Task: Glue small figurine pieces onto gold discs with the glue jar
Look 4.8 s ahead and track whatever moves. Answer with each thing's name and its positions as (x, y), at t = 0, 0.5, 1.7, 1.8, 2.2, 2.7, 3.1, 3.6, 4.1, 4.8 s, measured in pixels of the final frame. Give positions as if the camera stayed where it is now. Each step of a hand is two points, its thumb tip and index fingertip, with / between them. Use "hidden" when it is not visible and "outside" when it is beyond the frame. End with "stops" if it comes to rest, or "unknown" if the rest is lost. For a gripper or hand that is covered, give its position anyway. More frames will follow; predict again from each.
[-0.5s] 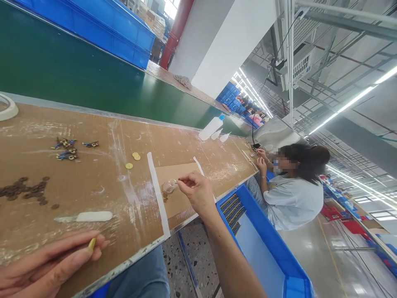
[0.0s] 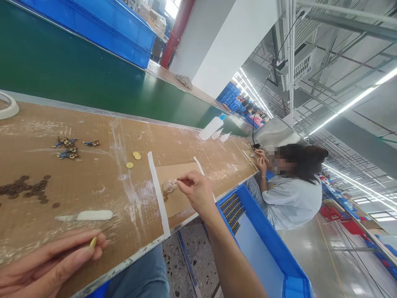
gold disc: hidden hidden (78, 251) (85, 246) (85, 247) (75, 252) (73, 258) (70, 260) stops
small blue and brown figurine: (176, 182) (160, 200) (88, 245) (91, 244) (96, 240) (81, 255) (77, 259) (71, 261) stops
right hand: (178, 182)/(175, 182) (163, 196)/(164, 196) (87, 243)/(101, 241) (93, 239)/(104, 240) (96, 238)/(107, 237) (74, 258)/(89, 252) (76, 261)/(88, 256) (69, 263)/(84, 256) (66, 267)/(85, 258) (45, 275)/(82, 258)

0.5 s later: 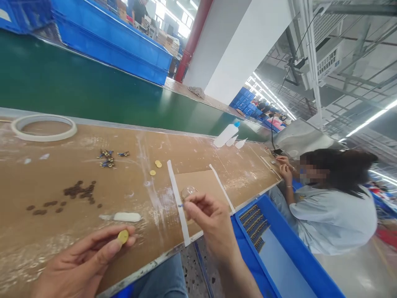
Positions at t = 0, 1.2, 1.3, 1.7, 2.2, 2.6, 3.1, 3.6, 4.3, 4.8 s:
gold disc: hidden (117, 245) (122, 241) (121, 243) (115, 246) (114, 250) (113, 252) stops
small blue and brown figurine: (182, 205) (127, 239) (130, 238) (132, 236) (122, 247) (120, 250) (117, 251) stops
right hand: (185, 201)/(185, 201) (129, 237)/(136, 238) (132, 235)/(138, 237) (134, 234)/(140, 234) (118, 249)/(127, 246) (119, 252)/(127, 249) (116, 252)/(125, 249) (114, 255)/(125, 251) (101, 259)/(123, 250) (97, 266)/(123, 249)

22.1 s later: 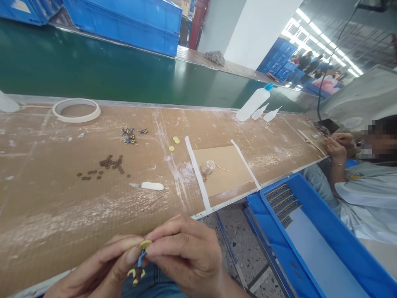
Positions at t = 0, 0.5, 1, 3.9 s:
gold disc: (145, 244) (146, 231) (149, 233) (153, 232)
small blue and brown figurine: (138, 267) (135, 237) (139, 231) (147, 224)
right hand: (146, 259)/(138, 251) (142, 251)/(145, 228) (144, 246)/(144, 229) (151, 235)/(151, 224)

